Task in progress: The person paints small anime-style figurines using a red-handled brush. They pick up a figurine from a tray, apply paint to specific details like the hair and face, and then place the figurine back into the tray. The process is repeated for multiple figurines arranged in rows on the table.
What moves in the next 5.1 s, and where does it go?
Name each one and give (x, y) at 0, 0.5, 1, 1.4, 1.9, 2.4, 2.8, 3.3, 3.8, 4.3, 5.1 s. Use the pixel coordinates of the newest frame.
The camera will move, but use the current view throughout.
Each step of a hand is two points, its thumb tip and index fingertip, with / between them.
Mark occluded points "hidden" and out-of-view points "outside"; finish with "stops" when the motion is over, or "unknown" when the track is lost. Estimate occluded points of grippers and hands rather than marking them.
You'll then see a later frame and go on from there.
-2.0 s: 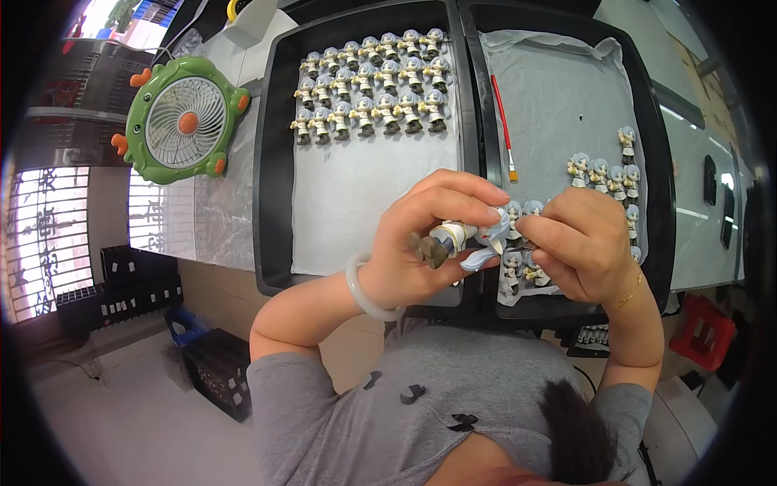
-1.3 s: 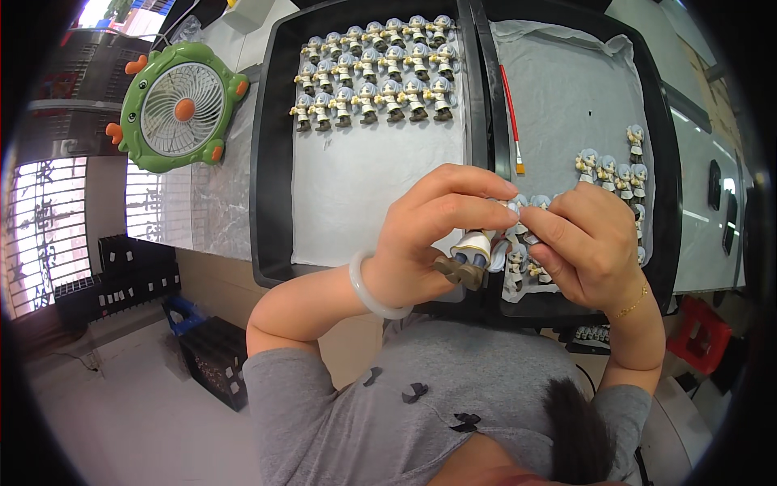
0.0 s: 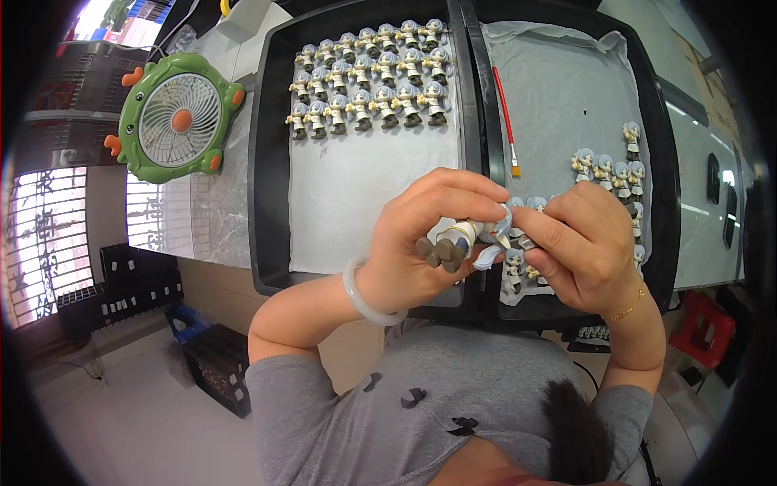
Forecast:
blue-haired figurine in white dress: (467, 232) (469, 228) (458, 189) (433, 161) (460, 215) (470, 232) (463, 232) (471, 237) (478, 245) (476, 239) (447, 164)
red-handled paintbrush: (506, 122) (506, 122) (506, 122) (503, 107) (618, 111) (647, 160) (519, 103) stops
small black craft knife: (524, 241) (523, 237) (534, 206) (514, 129) (617, 133) (622, 185) (591, 157) (536, 235) (531, 235) (527, 228) (541, 172)
left hand: (487, 257)/(499, 215) (490, 252)/(500, 212) (482, 210)/(474, 168) (466, 189)/(452, 134) (475, 226)/(487, 194) (485, 232)/(494, 209) (482, 245)/(488, 207) (488, 241)/(501, 212) (487, 242)/(503, 218) (483, 236)/(500, 210) (471, 186)/(465, 154)
right hand: (526, 257)/(526, 219) (527, 249)/(526, 216) (536, 217)/(534, 185) (512, 146)/(527, 144) (587, 129)/(582, 129) (591, 180)/(594, 175) (583, 168)/(586, 161) (533, 249)/(547, 222) (530, 248)/(544, 222) (530, 241)/(542, 219) (550, 171)/(559, 179)

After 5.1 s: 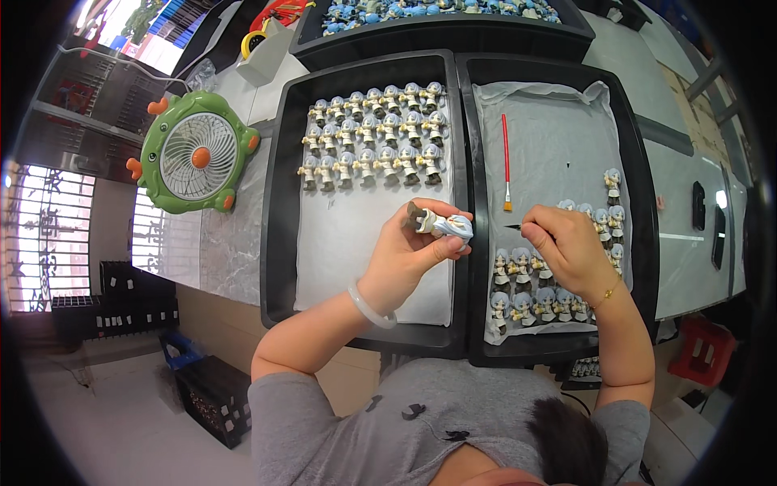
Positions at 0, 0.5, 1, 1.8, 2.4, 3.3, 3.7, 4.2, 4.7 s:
blue-haired figurine in white dress: (437, 224) (432, 208) (440, 178) (459, 220) (447, 226) (460, 251) stops
small black craft knife: (518, 227) (524, 197) (545, 167) (532, 217) (530, 246) (506, 264) stops
left hand: (457, 242)/(453, 214) (450, 221)/(445, 197) (457, 185)/(455, 174) (461, 231)/(470, 204) (454, 251)/(454, 201) (473, 288)/(465, 219) (468, 277)/(463, 215) (467, 276)/(463, 216) (470, 281)/(462, 216)
right hand: (525, 226)/(535, 232) (531, 198)/(539, 209) (548, 168)/(554, 176) (536, 223)/(524, 220) (530, 253)/(526, 238) (512, 272)/(509, 249) stops

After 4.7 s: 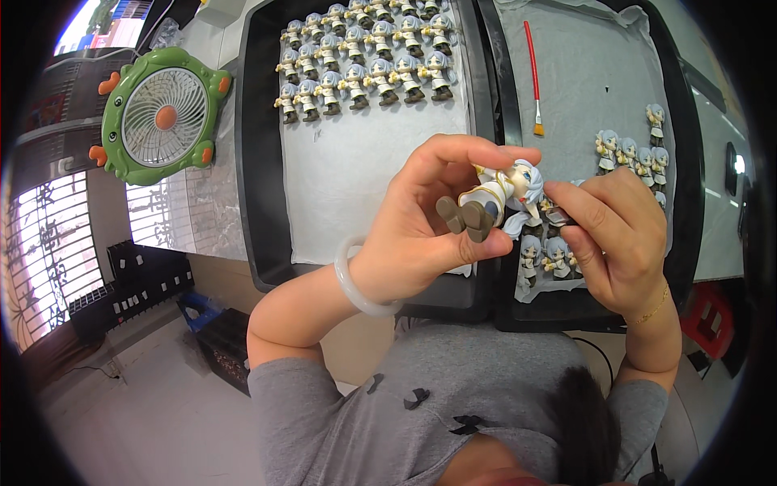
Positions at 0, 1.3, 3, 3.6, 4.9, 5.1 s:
left hand: (515, 251)/(496, 143) (510, 245)/(490, 142) (509, 253)/(492, 145) (508, 272)/(495, 163) stops

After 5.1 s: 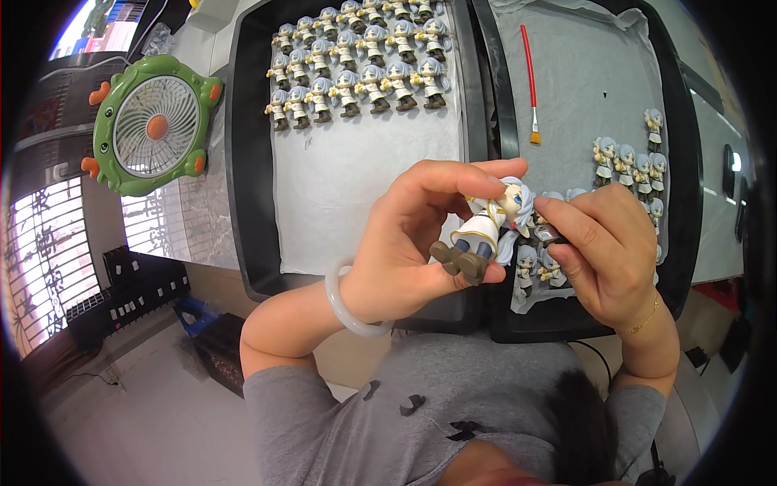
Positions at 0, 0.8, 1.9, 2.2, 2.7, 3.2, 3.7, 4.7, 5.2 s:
blue-haired figurine in white dress: (486, 225) (481, 210) (469, 191) (475, 211) (479, 218) (470, 246) (468, 279) (473, 261) (475, 256)
red-handled paintbrush: (532, 84) (532, 84) (526, 78) (667, 140) (649, 222) hidden hidden hidden hidden
small black craft knife: (546, 232) (546, 227) (532, 78) (670, 156) (626, 237) (558, 187) (613, 270) (550, 256) (554, 253)
left hand: (499, 291)/(487, 181) (504, 270)/(483, 160) (490, 228)/(473, 144) (493, 245)/(496, 165) (491, 242)/(494, 169) (481, 295)/(504, 201) (480, 354)/(516, 240) (491, 326)/(513, 219) (491, 322)/(509, 214)
right hand: (548, 250)/(550, 207) (548, 246)/(549, 203) (535, 98)/(550, 97) (628, 142)/(621, 134) (597, 195)/(600, 190) (551, 187)/(590, 199) (598, 285)/(603, 236) (554, 271)/(550, 227) (557, 270)/(552, 225)

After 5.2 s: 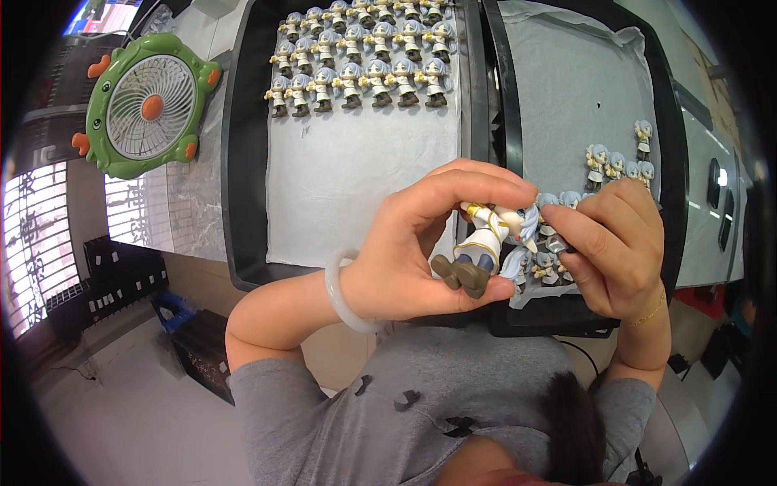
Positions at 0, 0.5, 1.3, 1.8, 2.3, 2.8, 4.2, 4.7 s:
left hand: (501, 307)/(519, 203) (500, 303)/(518, 198) (502, 300)/(515, 191) (503, 299)/(516, 192) (502, 297)/(511, 185) (503, 299)/(514, 187) (499, 298)/(515, 186) (502, 303)/(518, 194)
right hand: (559, 259)/(555, 216) (555, 253)/(552, 212) (553, 250)/(551, 208) (553, 253)/(553, 210) (551, 246)/(550, 205) (552, 247)/(553, 206) (551, 247)/(549, 205) (540, 251)/(569, 221)

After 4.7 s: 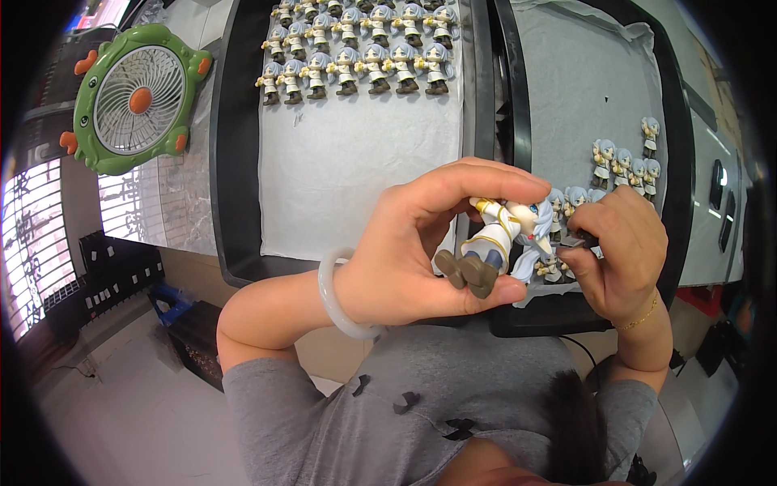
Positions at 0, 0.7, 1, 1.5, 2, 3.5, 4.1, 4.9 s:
blue-haired figurine in white dress: (497, 238) (498, 245) (496, 249) (497, 259) (498, 257) (498, 251) (497, 252) hidden
left hand: (511, 312)/(530, 193) (513, 321)/(536, 205) (508, 322)/(535, 205) (500, 321)/(535, 212) stops

